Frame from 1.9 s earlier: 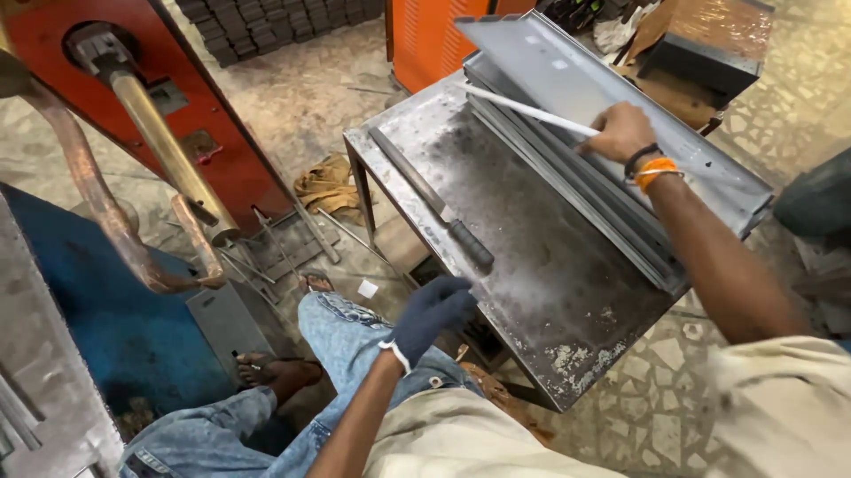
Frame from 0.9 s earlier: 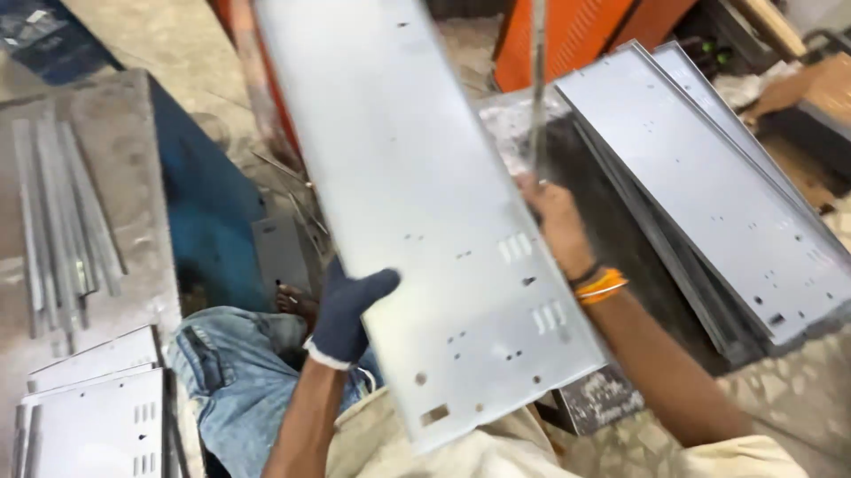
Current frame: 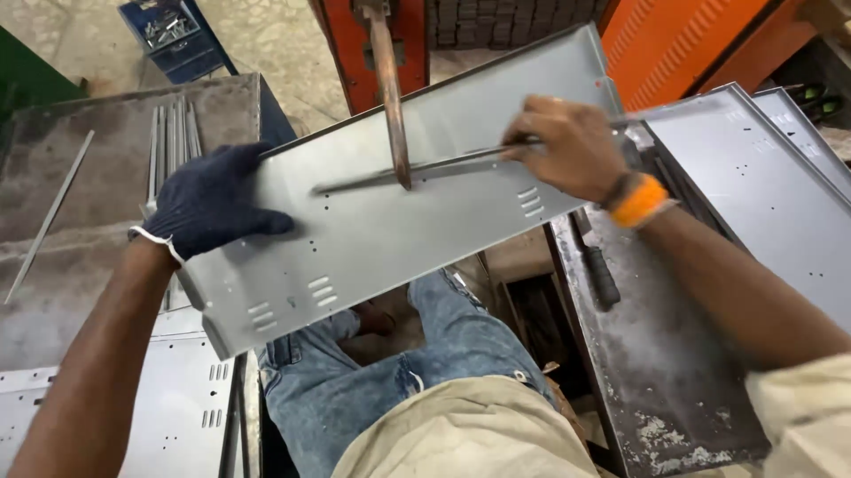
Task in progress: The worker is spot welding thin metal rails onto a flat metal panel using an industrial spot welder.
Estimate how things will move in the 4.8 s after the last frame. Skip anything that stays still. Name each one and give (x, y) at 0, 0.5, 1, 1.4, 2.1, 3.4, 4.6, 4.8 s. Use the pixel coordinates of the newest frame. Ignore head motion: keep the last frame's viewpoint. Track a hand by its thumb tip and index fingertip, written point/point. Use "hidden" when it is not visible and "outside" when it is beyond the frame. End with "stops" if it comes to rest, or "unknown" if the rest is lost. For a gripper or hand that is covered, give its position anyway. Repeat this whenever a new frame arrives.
perforated gray metal panel: (406, 202) (403, 211) (401, 210) (396, 209) (395, 209) (415, 213) (423, 210) (426, 208)
long steel spacer bar: (492, 154) (411, 122) (432, 125) (446, 131) (441, 135) (406, 124) stops
thin metal rail: hidden hidden hidden hidden hidden (238, 225) (402, 135) (407, 132)
left hand: (292, 227)/(263, 149) (273, 178)/(270, 152) (151, 231)/(140, 213) (230, 268)/(217, 252) (251, 265)/(236, 269) (86, 257)/(87, 254) (257, 163)/(249, 155) (258, 161)/(258, 146)
right hand: (504, 155)/(508, 144) (414, 126)/(436, 113) (445, 136)/(464, 130) (462, 143)/(475, 139) (461, 144)/(470, 138) (427, 119)/(431, 109) (433, 123)/(444, 114) (433, 124)/(443, 115)

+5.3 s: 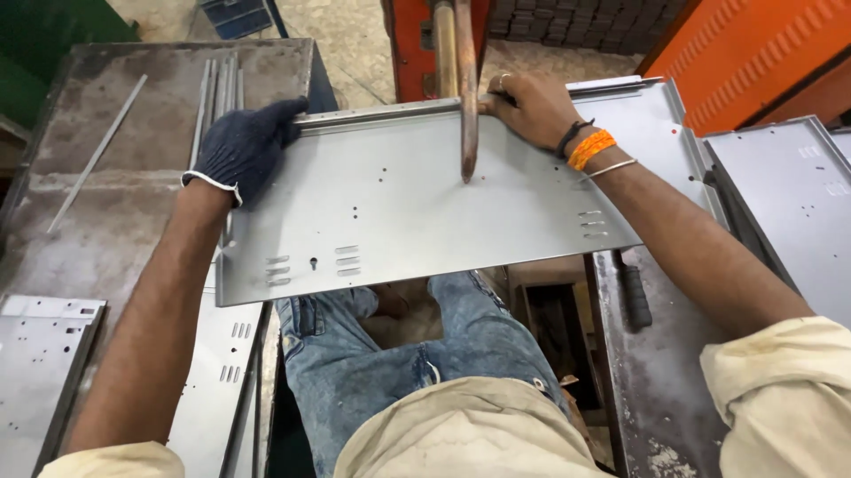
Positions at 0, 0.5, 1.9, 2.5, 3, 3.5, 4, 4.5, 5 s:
perforated gray metal panel: (463, 190) (450, 185) (455, 200) (470, 249) (543, 241) (551, 250) (624, 246) (563, 242) (394, 250)
long steel spacer bar: (459, 102) (454, 100) (460, 106) (479, 157) (546, 148) (556, 159) (622, 150) (565, 151) (403, 155)
thin metal rail: (449, 113) (445, 110) (453, 115) (472, 164) (539, 155) (548, 166) (617, 157) (558, 158) (395, 164)
left hand: (286, 127)/(300, 102) (270, 120)/(272, 110) (289, 129)/(274, 119) (304, 174)/(284, 155) (373, 161)/(358, 140) (389, 169)/(388, 148) (416, 144)/(425, 127) (405, 160)/(396, 138) (242, 186)/(225, 168)
right hand: (481, 104)/(496, 96) (488, 101)/(493, 96) (484, 110)/(504, 110) (507, 162)/(531, 161) (570, 157)/(604, 156) (581, 168)/(613, 166) (633, 163)/(679, 159) (577, 165)/(619, 159) (533, 149)/(550, 151)

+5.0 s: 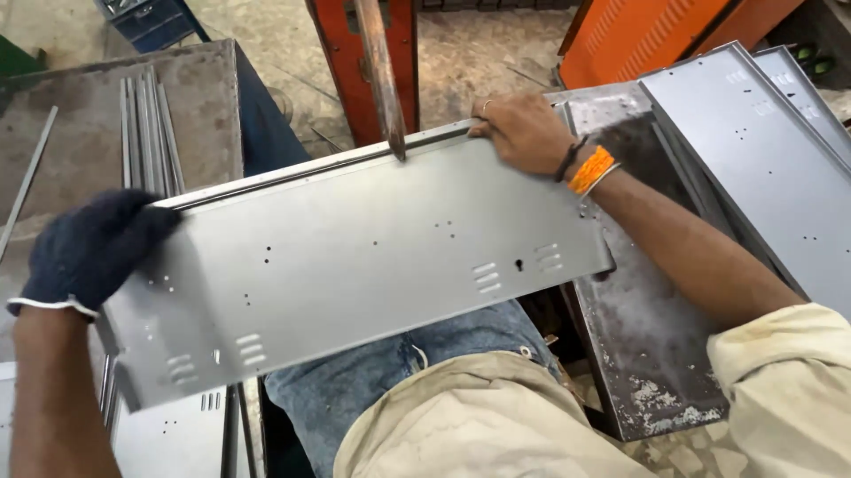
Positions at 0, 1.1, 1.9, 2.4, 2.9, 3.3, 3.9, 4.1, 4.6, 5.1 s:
perforated gray metal panel: (348, 259) (320, 280) (252, 312) (330, 350) (316, 365) (216, 425) (214, 364) stops
long steel spacer bar: (346, 157) (314, 183) (248, 204) (315, 272) (365, 258) (466, 230) (363, 289) (377, 248) (478, 221) (591, 213)
thin metal rail: (339, 167) (308, 193) (242, 214) (311, 281) (291, 297) hidden hidden hidden hidden hidden
left hand: (181, 219)/(159, 203) (355, 181)/(345, 175) (298, 204)/(280, 204) (353, 262)/(342, 264) (339, 283)/(321, 279) (144, 395)/(144, 393) (323, 284)/(338, 274) (353, 249)/(370, 244) (465, 216)/(477, 211) (585, 204)/(593, 204)
right hand: (476, 128)/(492, 127) (455, 149)/(462, 143) (461, 151)/(449, 133) (442, 254)/(443, 210) (393, 256)/(404, 245) (514, 242)/(518, 235) (416, 310)/(407, 291) (488, 402)/(448, 381) (655, 320)/(642, 286) (678, 243)/(697, 200)

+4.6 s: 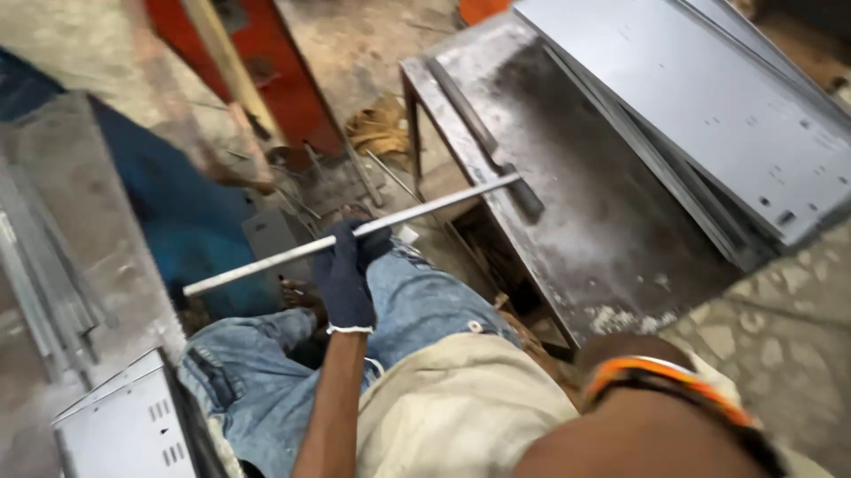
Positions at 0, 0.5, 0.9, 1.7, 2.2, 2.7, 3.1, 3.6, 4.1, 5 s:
perforated gray metal panel: (698, 100) (698, 100) (661, 104) (556, 150) (365, 175) (242, 237) (233, 211) (255, 218) (294, 206) (280, 212)
long steel spacer bar: (356, 231) (465, 191) (606, 108) (623, 52) (454, 54) (416, 88) (277, 120) (223, 106) (274, 103) (267, 115)
left hand: (339, 230)/(354, 220) (454, 184)/(467, 181) (521, 166)/(520, 154) (533, 160)/(526, 141) (330, 230)/(331, 204) (153, 256)/(154, 233) (131, 273)/(62, 169) (78, 202)/(82, 184) (20, 304)/(12, 303) (155, 298)/(147, 305)
right hand: (469, 312)/(446, 281) (526, 207)/(529, 160) (621, 135)/(625, 125) (622, 90)/(635, 98) (437, 110)/(437, 122) (423, 94)/(427, 86) (280, 122)/(289, 109) (242, 97)/(265, 83) (291, 108)/(319, 105) (281, 122)/(310, 115)

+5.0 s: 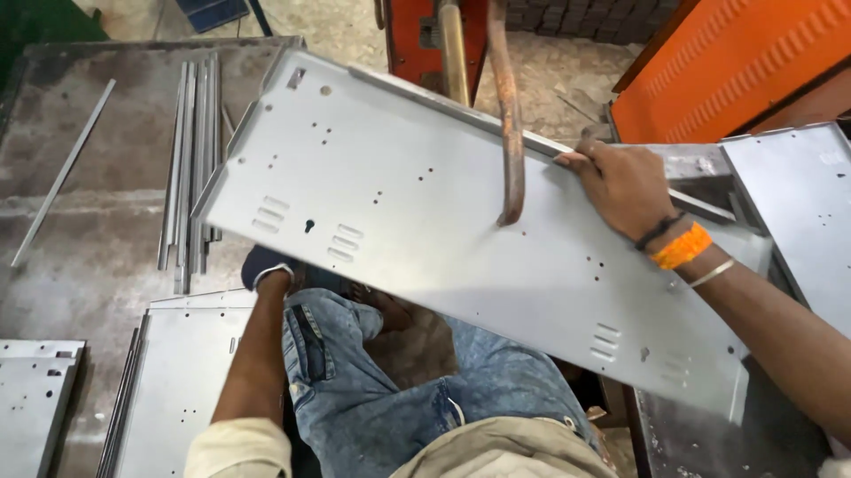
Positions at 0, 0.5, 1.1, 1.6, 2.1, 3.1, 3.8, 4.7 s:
perforated gray metal panel: (485, 228) (490, 229) (491, 229) (511, 237) (515, 245) (519, 236) (526, 291) (604, 306)
long steel spacer bar: (543, 145) (512, 134) (496, 131) (513, 133) (521, 140) (515, 141) (537, 181) (609, 201)
thin metal rail: hidden hidden (295, 235) (487, 184) (505, 156) (508, 150) (526, 191) (603, 210)
left hand: (285, 238)/(273, 240) (214, 288)/(214, 296) (126, 300)/(125, 298) (359, 200)/(357, 199) (368, 176)/(327, 181) (329, 178)/(328, 157) (332, 219)/(323, 206) (426, 226)/(415, 218)
right hand: (562, 159)/(579, 161) (548, 137)/(559, 138) (542, 119)/(553, 115) (544, 124)/(553, 125) (558, 143)/(551, 126) (555, 133)/(547, 123) (562, 187)/(599, 188) (627, 208)/(660, 196)

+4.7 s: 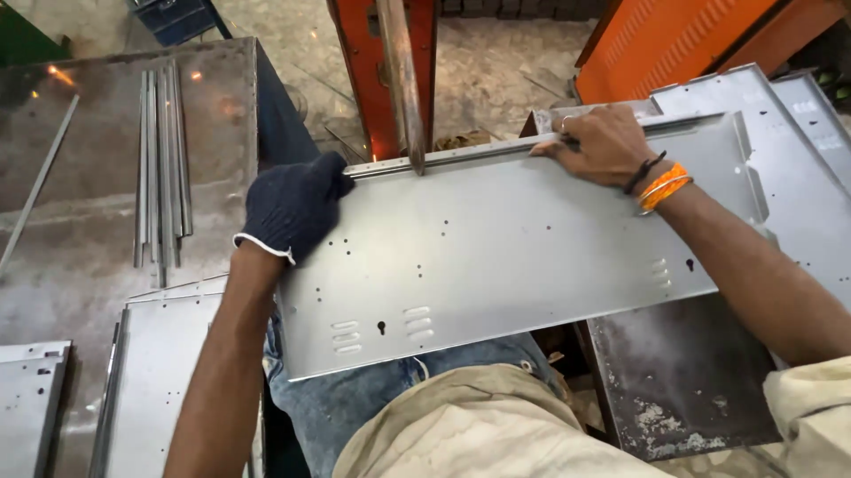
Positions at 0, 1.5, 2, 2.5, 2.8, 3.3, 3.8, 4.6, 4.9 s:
perforated gray metal panel: (519, 242) (599, 247) (406, 249) (362, 259) (349, 263) (345, 276) (270, 302) (300, 328) (356, 336)
long steel spacer bar: (512, 145) (584, 158) (408, 143) (361, 162) (341, 165) (342, 178) (264, 196) (288, 232) (350, 257)
thin metal rail: (508, 154) (585, 166) (402, 152) (354, 172) (337, 174) (336, 187) (258, 206) (284, 242) (346, 265)
left hand: (347, 182)/(337, 176) (402, 128)/(390, 98) (244, 195)/(227, 184) (294, 194)/(277, 152) (385, 167)/(372, 163) (376, 180)/(367, 178) (312, 198)/(295, 196) (331, 237)/(315, 240) (380, 259)/(369, 255)
right hand: (535, 152)/(567, 139) (612, 156)/(649, 141) (494, 139)/(509, 124) (492, 137)/(516, 135) (487, 141)/(506, 138) (487, 154)/(500, 145) (461, 158)/(463, 149) (486, 201)/(469, 167) (471, 259)/(460, 214)

